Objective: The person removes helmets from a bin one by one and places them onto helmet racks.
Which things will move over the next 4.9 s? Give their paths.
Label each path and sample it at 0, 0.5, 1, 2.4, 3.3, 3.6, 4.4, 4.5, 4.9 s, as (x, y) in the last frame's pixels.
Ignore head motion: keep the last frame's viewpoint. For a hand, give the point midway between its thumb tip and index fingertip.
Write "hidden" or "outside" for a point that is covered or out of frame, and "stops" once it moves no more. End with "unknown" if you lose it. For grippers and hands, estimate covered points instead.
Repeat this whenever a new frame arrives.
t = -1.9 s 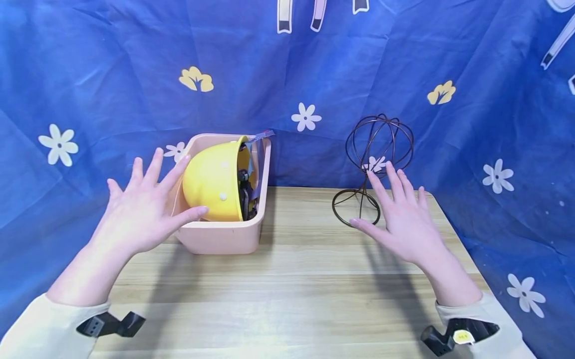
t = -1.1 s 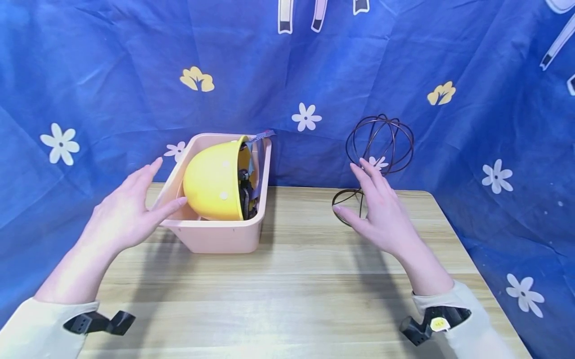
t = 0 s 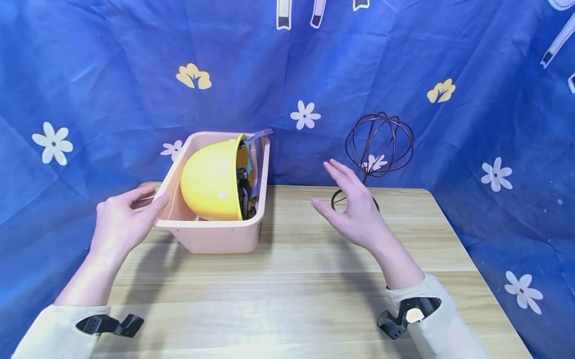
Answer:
right hand: (304, 182) (299, 182) (285, 181) (240, 167) (220, 165) (213, 169) (211, 171) (211, 173) (216, 169)

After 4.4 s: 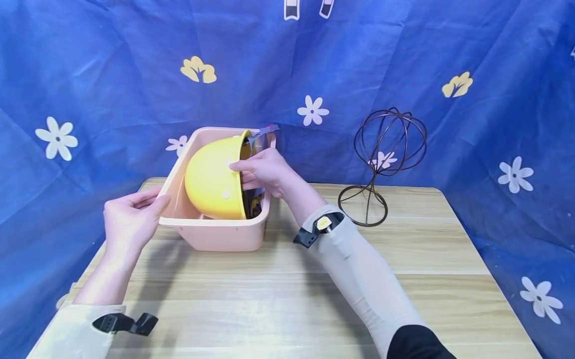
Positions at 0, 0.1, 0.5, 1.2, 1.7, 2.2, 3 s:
yellow hard hat: (219, 177) (220, 176) (219, 176) (215, 159) (219, 146) (238, 134) (293, 99)
right hand: (215, 168) (215, 170) (220, 166) (234, 141) (247, 129) (273, 119) (346, 98)

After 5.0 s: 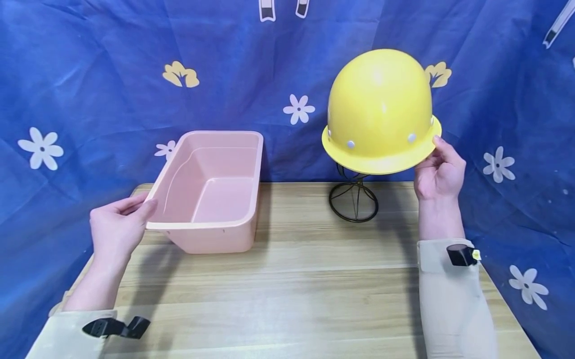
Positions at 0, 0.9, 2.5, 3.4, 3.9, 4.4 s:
yellow hard hat: (381, 113) (379, 126) hidden (376, 129) stops
right hand: (420, 131) (412, 149) unknown

